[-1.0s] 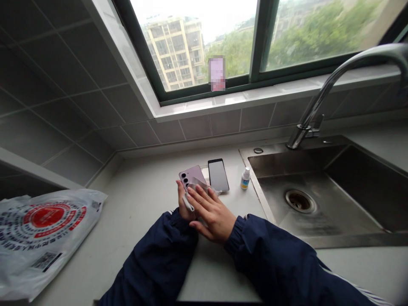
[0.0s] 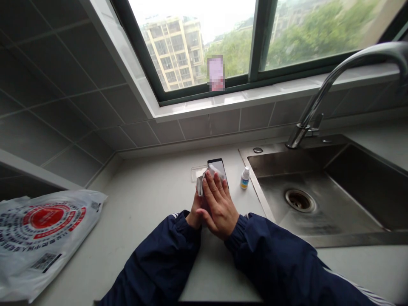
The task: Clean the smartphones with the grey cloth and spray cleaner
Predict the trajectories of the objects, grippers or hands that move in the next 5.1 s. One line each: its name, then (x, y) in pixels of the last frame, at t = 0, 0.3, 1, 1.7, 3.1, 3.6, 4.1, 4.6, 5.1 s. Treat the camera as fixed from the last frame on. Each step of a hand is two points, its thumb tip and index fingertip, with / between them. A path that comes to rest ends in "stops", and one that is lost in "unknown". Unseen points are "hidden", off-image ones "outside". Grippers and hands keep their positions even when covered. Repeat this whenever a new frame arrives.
lilac smartphone: (205, 197) (197, 187) (198, 191) (185, 184) (188, 184) (202, 192) (194, 185) (193, 186) (203, 194)
grey cloth: (209, 179) (198, 190) (205, 183) (197, 197) (199, 195) (205, 184) (198, 192) (200, 191) (205, 183)
left hand: (194, 186)/(205, 176) (181, 180)/(201, 178) (184, 181)/(202, 173) (167, 179)/(194, 178) (172, 180)/(194, 176) (193, 181)/(207, 176) (180, 178)/(201, 180) (179, 180)/(196, 175) (193, 180)/(207, 177)
right hand: (198, 210)/(205, 179) (191, 221)/(188, 194) (198, 206)/(203, 179) (191, 223)/(186, 199) (193, 219)/(189, 197) (197, 208)/(199, 182) (191, 221)/(188, 196) (196, 211)/(195, 187) (195, 211)/(196, 185)

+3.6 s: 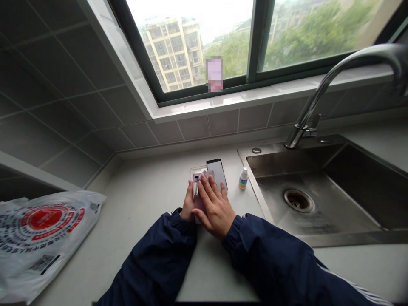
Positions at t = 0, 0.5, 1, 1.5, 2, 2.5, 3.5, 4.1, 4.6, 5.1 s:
lilac smartphone: (201, 192) (192, 185) (191, 187) (202, 194) (183, 187) (187, 187) hidden (181, 184) (200, 193) (200, 194)
grey cloth: (204, 184) (197, 192) (199, 192) (203, 184) (195, 201) (196, 198) (201, 188) (196, 197) (203, 182) (202, 184)
left hand: (191, 181)/(206, 176) (178, 179)/(200, 180) (177, 180)/(195, 175) (191, 181)/(205, 178) (167, 185)/(191, 180) (173, 182)/(196, 180) unknown
right hand: (195, 209)/(198, 182) (189, 221)/(187, 196) (194, 212)/(194, 188) (194, 212)/(195, 186) (190, 223)/(185, 204) (188, 227)/(185, 202) (194, 214)/(189, 190) (192, 218)/(186, 199) (196, 209)/(198, 182) (197, 207)/(195, 183)

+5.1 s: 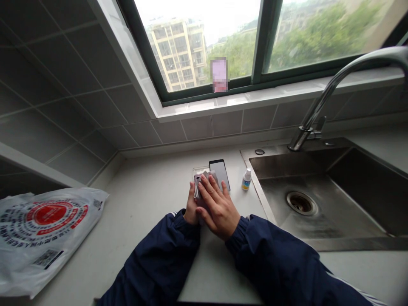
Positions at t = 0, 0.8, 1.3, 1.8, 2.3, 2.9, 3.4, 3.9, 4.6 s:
lilac smartphone: (203, 195) (203, 195) (203, 195) (202, 194) (193, 187) (197, 190) (199, 192) (201, 193) (192, 187)
grey cloth: (205, 184) (205, 186) (205, 186) (204, 186) (200, 194) (201, 190) (203, 189) (204, 188) (200, 194)
left hand: (192, 183)/(208, 177) (189, 182)/(205, 177) (190, 181)/(206, 176) (190, 181)/(205, 176) (179, 179)/(197, 175) (185, 179)/(202, 176) (187, 180)/(203, 177) (187, 181)/(204, 175) (179, 179)/(196, 174)
right hand: (200, 208)/(199, 183) (203, 202)/(197, 186) (205, 203)/(198, 185) (204, 205)/(197, 186) (201, 210)/(192, 192) (204, 208)/(195, 189) (204, 207)/(197, 188) (205, 206)/(198, 186) (203, 210)/(194, 192)

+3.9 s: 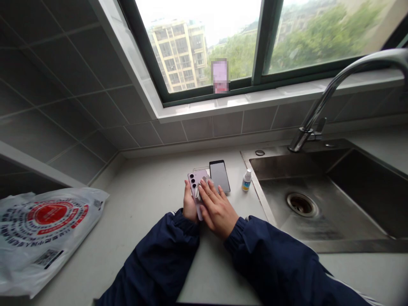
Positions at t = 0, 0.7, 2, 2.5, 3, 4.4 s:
lilac smartphone: (201, 193) (192, 187) (202, 194) (198, 192) (204, 198) (204, 196)
grey cloth: (204, 189) (200, 194) (204, 188) (201, 191) (207, 183) (209, 179)
left hand: (187, 181)/(204, 176) (179, 179)/(196, 175) (190, 181)/(206, 176) (188, 181)/(205, 177) (192, 182)/(208, 175) (192, 180)/(214, 176)
right hand: (205, 206)/(198, 186) (203, 210)/(194, 192) (209, 208)/(200, 185) (206, 209)/(197, 188) (211, 207)/(202, 183) (214, 190)/(208, 174)

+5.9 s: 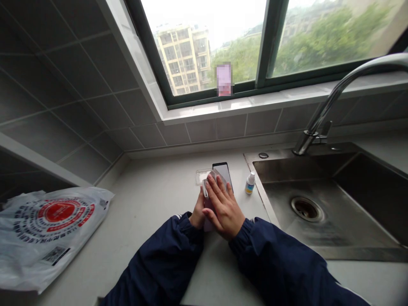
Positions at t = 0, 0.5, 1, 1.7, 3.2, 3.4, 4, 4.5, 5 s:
lilac smartphone: hidden (213, 204) (195, 187) (188, 184) (200, 180) (200, 179) stops
grey cloth: (212, 183) (217, 179) (202, 200) (205, 208) (201, 218) (201, 218) (207, 214) (208, 214) (226, 206)
right hand: (204, 210)/(206, 182) (216, 195)/(215, 175) (199, 220)/(191, 205) (209, 212)/(199, 208) (204, 220)/(195, 218) (204, 220)/(195, 218) (211, 217)/(198, 208) (210, 213)/(199, 207) (224, 202)/(220, 195)

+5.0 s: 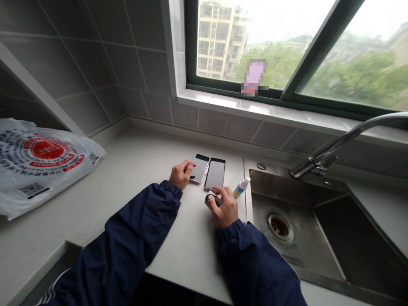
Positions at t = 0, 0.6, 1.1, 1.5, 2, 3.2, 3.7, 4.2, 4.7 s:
black smartphone: (215, 173) (215, 174) (217, 173) (218, 174) (204, 176) (206, 181) (207, 183) (210, 187) (207, 200)
grey cloth: (212, 200) (214, 206) (214, 202) (215, 200) (208, 206) (198, 187) (204, 192) (204, 193) (213, 183)
left hand: (193, 164)/(197, 167) (209, 183)/(207, 187) (211, 185)/(207, 190) (207, 176)/(205, 182) (193, 165)/(203, 161) (193, 171)/(215, 177) (194, 171)/(218, 180) (197, 173)/(220, 186) (201, 174)/(219, 174)
right hand: (212, 196)/(211, 188) (216, 190)/(218, 180) (216, 187)/(214, 184) (221, 186)/(220, 181) (213, 191)/(209, 186) (198, 201)/(196, 185) (197, 211)/(197, 189) (198, 210)/(194, 194) (206, 199)/(211, 180)

